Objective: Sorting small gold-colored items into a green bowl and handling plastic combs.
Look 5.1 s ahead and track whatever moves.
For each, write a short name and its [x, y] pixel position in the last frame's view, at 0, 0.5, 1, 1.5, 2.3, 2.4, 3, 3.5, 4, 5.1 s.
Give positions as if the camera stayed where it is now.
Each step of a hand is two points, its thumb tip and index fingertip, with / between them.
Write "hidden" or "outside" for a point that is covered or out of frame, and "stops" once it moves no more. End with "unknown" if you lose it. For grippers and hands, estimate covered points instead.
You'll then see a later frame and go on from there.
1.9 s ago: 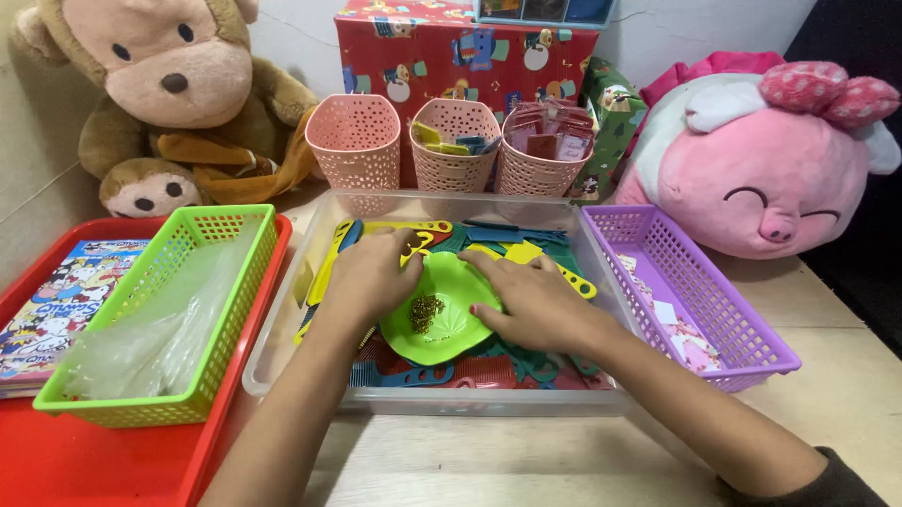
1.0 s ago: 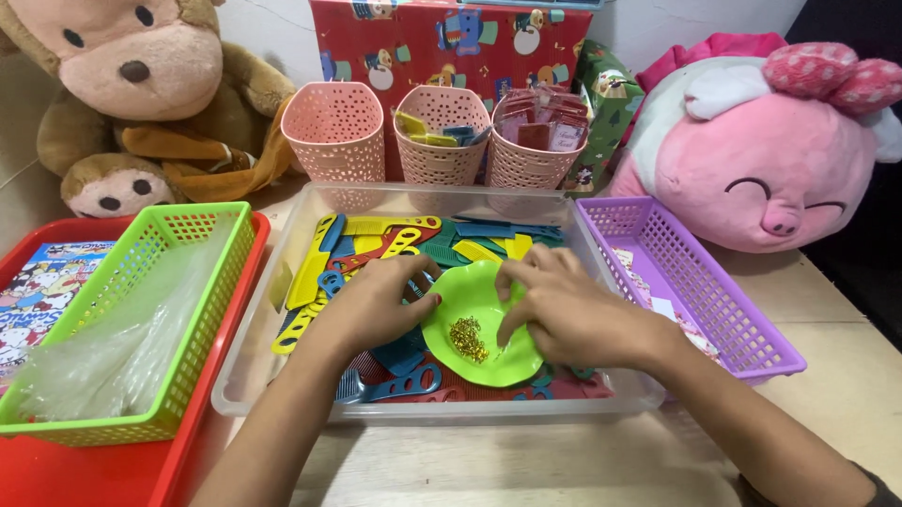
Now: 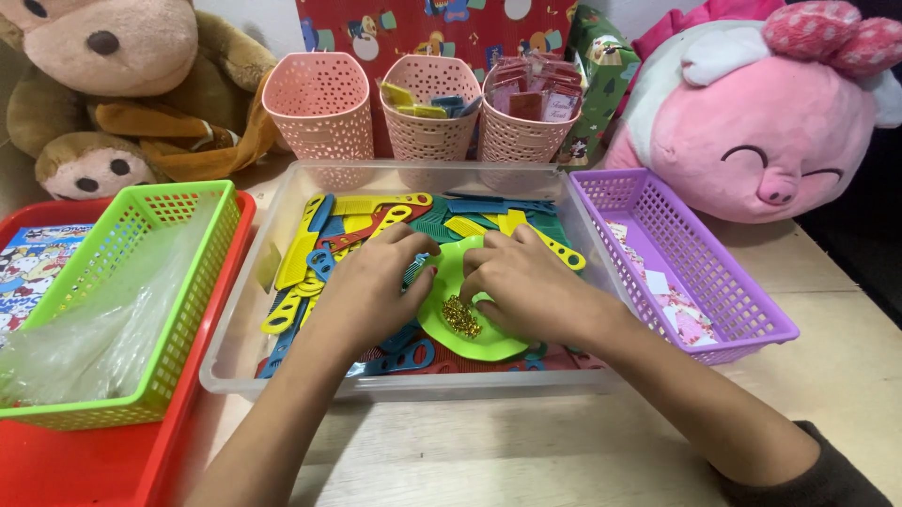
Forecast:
small gold pin: hidden hidden hidden hidden hidden [474, 273] [484, 253] [484, 258] [493, 281] [494, 262]
left hand: [430, 269]/[436, 252] [438, 279]/[448, 264] [441, 279]/[451, 266] [443, 280]/[453, 261] [440, 277]/[445, 259] [441, 274]/[440, 258] [476, 254]/[481, 246] [474, 259]/[481, 254] [479, 276]/[496, 274] [481, 265]/[488, 260]
right hand: [482, 307]/[475, 307] [481, 305]/[478, 306] [486, 306]/[481, 308] [481, 301]/[481, 305] [473, 294]/[476, 299] [481, 280]/[485, 276] [489, 247]/[490, 253] [489, 254]/[490, 265] [489, 278]/[495, 299] [495, 256]/[498, 265]

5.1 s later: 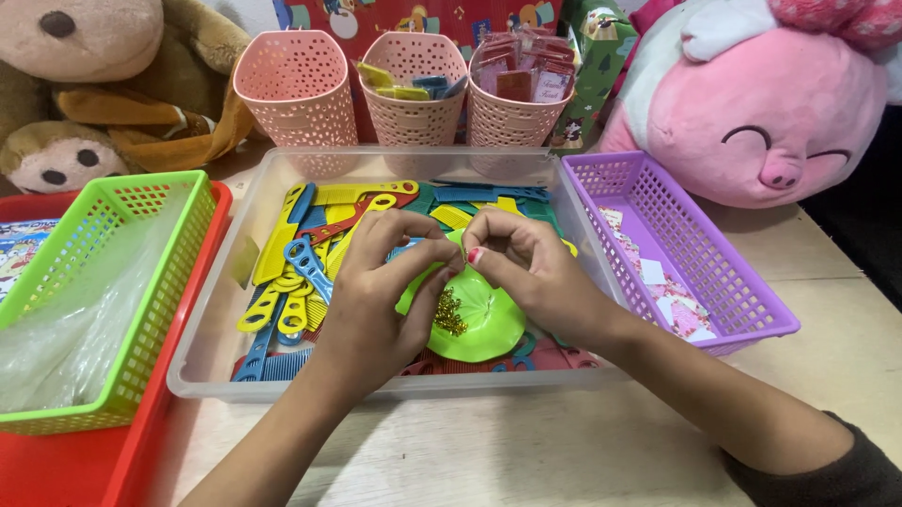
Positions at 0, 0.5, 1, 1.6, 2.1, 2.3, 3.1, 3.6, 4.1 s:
small gold pin: [464, 258] [446, 257] [449, 263] [452, 253] [450, 267] stops
left hand: [447, 262]/[455, 257] [433, 255]/[435, 258] [434, 262]/[436, 263] [432, 258]/[431, 237] [438, 265]/[434, 260] [440, 265]/[438, 261] [438, 262]/[436, 259] [440, 268]/[432, 268] [432, 264]/[430, 270]
right hand: [466, 251]/[470, 260] [457, 266]/[437, 243] [457, 262]/[457, 267] [460, 249]/[463, 253] [454, 268]/[455, 258] [454, 261]/[458, 265] [456, 260]/[459, 262] [459, 264]/[455, 267] [460, 265]/[465, 269]

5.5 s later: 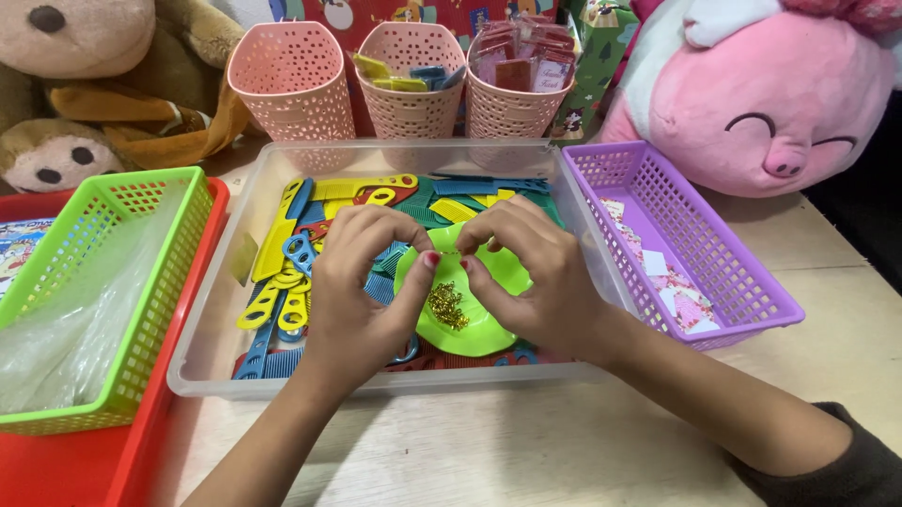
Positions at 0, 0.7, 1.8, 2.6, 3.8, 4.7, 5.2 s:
small gold pin: [450, 253] [456, 263] [461, 265] [460, 257] [485, 300] hidden hidden
left hand: [434, 250]/[424, 259] [450, 259]/[440, 258] [445, 259]/[441, 267] [440, 258]/[431, 259] [413, 249]/[419, 235] [416, 252]/[422, 245] [418, 257]/[418, 257]
right hand: [466, 253]/[465, 253] [459, 257]/[463, 261] [464, 258]/[473, 264] [468, 253]/[474, 259] [485, 282]/[468, 272] [470, 303]/[464, 292] [471, 290]/[476, 299]

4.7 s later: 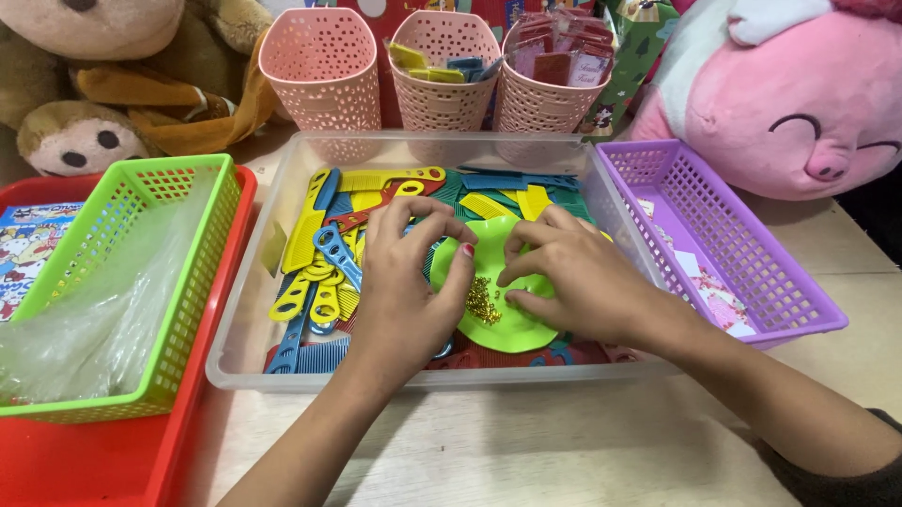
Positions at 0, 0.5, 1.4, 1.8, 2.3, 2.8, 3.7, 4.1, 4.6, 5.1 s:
small linked gold pins: hidden hidden [511, 282] [533, 285] [531, 283] [539, 287] [534, 293] [527, 304] [528, 307] [525, 299]
left hand: [463, 249]/[470, 242] [465, 254]/[465, 254] [499, 290]/[512, 277] [521, 284]/[532, 277] [529, 277]/[527, 271] [538, 276]/[531, 283] [548, 290]/[539, 297] [521, 298]/[521, 307] [528, 302]/[523, 314] [524, 294]/[515, 308]
right hand: [506, 301]/[499, 290] [507, 288]/[512, 297] [515, 275]/[511, 271] [530, 282]/[524, 281] [532, 285]/[533, 280] [540, 281]/[543, 282] [532, 302]/[541, 297] [534, 303]/[541, 305] [540, 309]/[539, 307] [537, 302]/[538, 291]

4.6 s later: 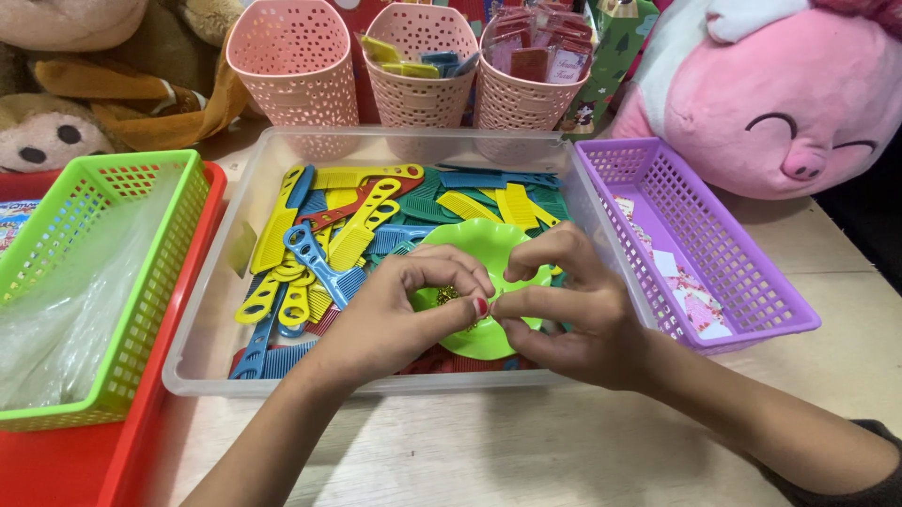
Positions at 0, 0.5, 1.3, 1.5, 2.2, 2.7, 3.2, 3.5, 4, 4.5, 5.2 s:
small linked gold pins: [488, 308] [484, 301] [497, 293] [497, 299] [487, 304] [505, 285] [496, 303] [501, 305] [499, 298] stops
left hand: [488, 303]/[483, 316] [484, 295]/[475, 310] [497, 293]/[491, 288] [493, 292]/[485, 291] [484, 293]/[478, 302] [502, 305]/[498, 280] [490, 302]/[489, 300] [488, 302]/[490, 305] [504, 309]/[515, 299] [479, 293]/[479, 298] [489, 290]/[486, 292]
right hand: [500, 310]/[498, 309] [496, 304]/[497, 292] [503, 291]/[504, 297] [502, 294]/[504, 297] [486, 310]/[486, 290] [513, 277]/[517, 282] [503, 295]/[512, 304] [515, 299]/[511, 304] [518, 281]/[525, 299] [508, 290]/[507, 287] [503, 280]/[511, 283]

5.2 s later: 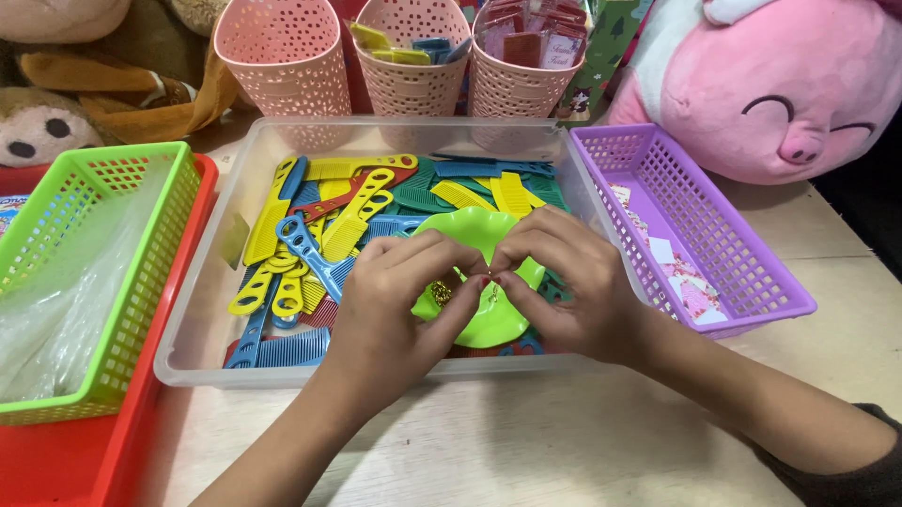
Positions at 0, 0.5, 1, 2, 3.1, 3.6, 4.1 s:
left hand: [481, 277]/[478, 279] [490, 281]/[490, 284] [486, 275]/[487, 284] [494, 281]/[478, 269] [477, 280]/[484, 293] [476, 287]/[470, 288] [466, 281]/[459, 282]

